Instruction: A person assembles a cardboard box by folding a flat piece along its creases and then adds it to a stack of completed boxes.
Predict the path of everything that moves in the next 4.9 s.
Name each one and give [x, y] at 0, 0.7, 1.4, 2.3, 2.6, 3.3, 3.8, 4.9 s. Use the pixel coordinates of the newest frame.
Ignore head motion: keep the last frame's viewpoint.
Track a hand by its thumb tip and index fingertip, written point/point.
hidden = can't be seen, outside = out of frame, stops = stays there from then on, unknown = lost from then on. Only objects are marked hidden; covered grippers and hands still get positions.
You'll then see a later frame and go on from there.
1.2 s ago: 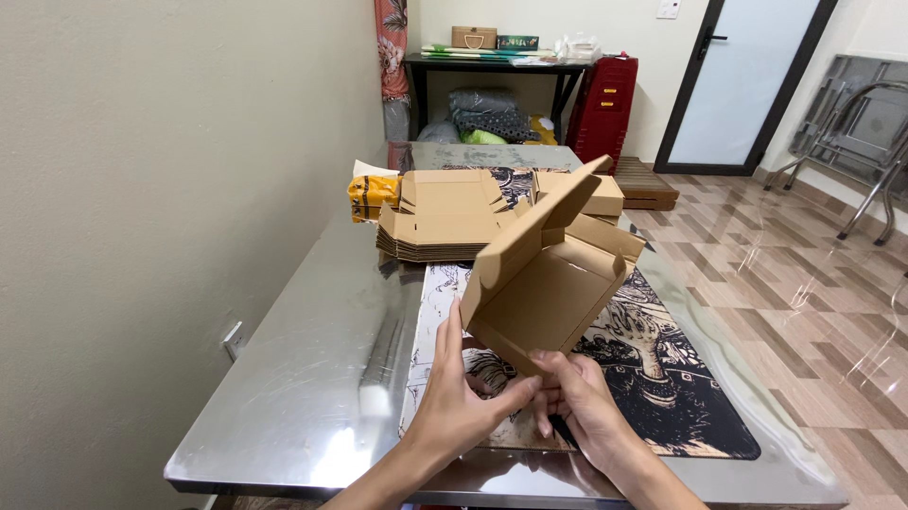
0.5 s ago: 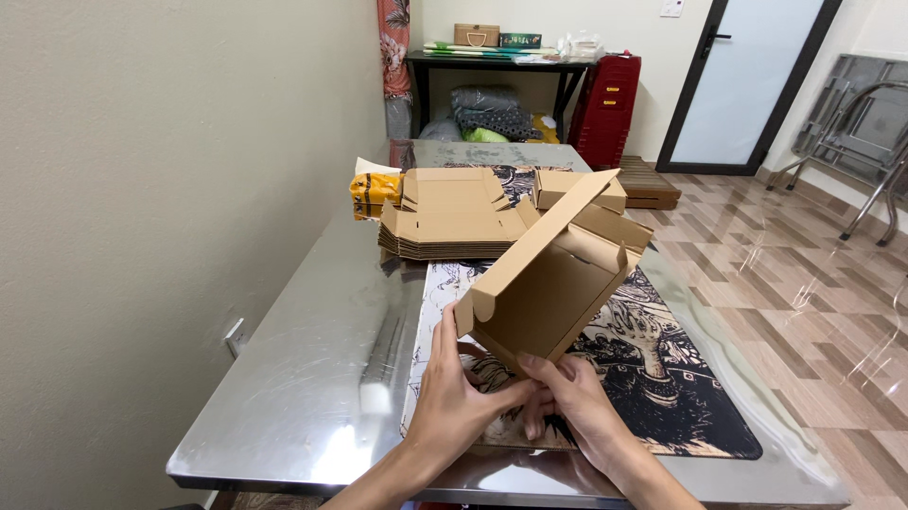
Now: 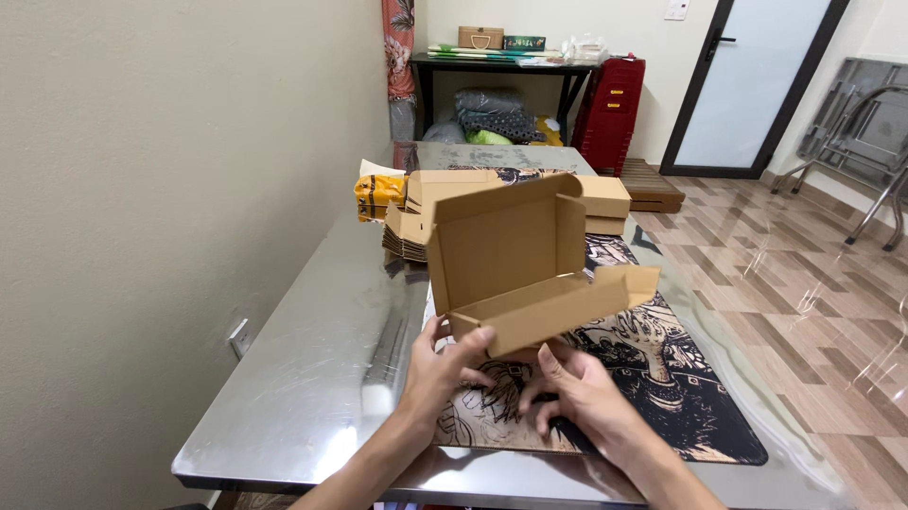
brown cardboard mailer box: [525, 276] [564, 269] [564, 361] [559, 286] [554, 284] [552, 279] [540, 282] [557, 266]
left hand: [484, 332]/[444, 315] [450, 304]/[495, 304] [459, 312]/[467, 325] [488, 321]/[458, 301] [500, 336]/[445, 282] [464, 342]/[495, 325] [501, 363]/[508, 324] [523, 354]/[489, 320]
right hand: [539, 356]/[515, 350] [686, 291]/[641, 277] [610, 359]/[612, 374] [602, 334]/[589, 320] [584, 325]/[566, 317] [571, 333]/[570, 322] [575, 328]/[567, 307] [587, 327]/[582, 315]

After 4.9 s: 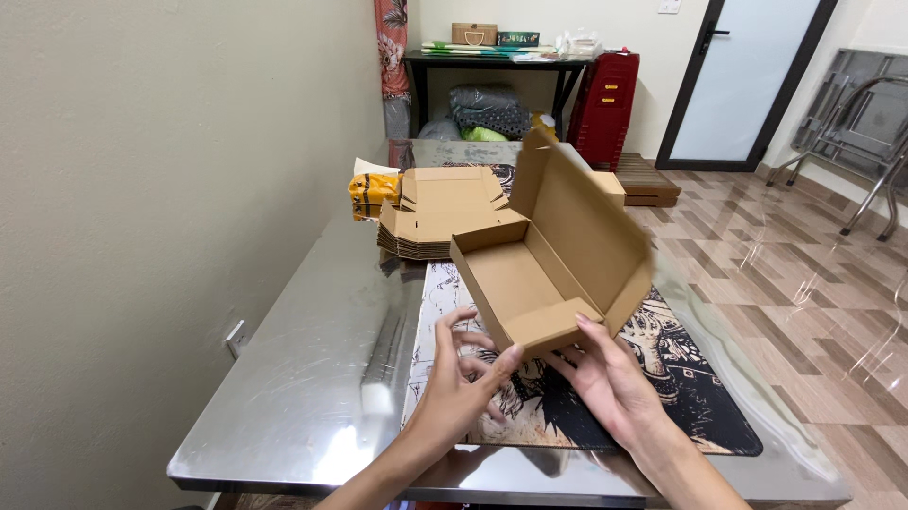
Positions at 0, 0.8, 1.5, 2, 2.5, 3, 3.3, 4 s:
brown cardboard mailer box: [550, 262] [588, 319] [572, 305] [516, 292] [508, 299] [594, 341] [589, 329] [515, 281]
left hand: [517, 350]/[483, 317] [550, 423]/[538, 411] [547, 396]/[536, 400] [540, 377]/[535, 379] [539, 393]/[530, 393] [532, 431]/[527, 418] [540, 429]/[530, 419] [541, 377]/[530, 380]
right hand: [581, 322]/[576, 310] [547, 360]/[537, 353] [541, 352]/[536, 365] [549, 335]/[538, 323] [564, 349]/[551, 333] [556, 448]/[549, 364] [575, 432]/[557, 377] [553, 333]/[558, 339]

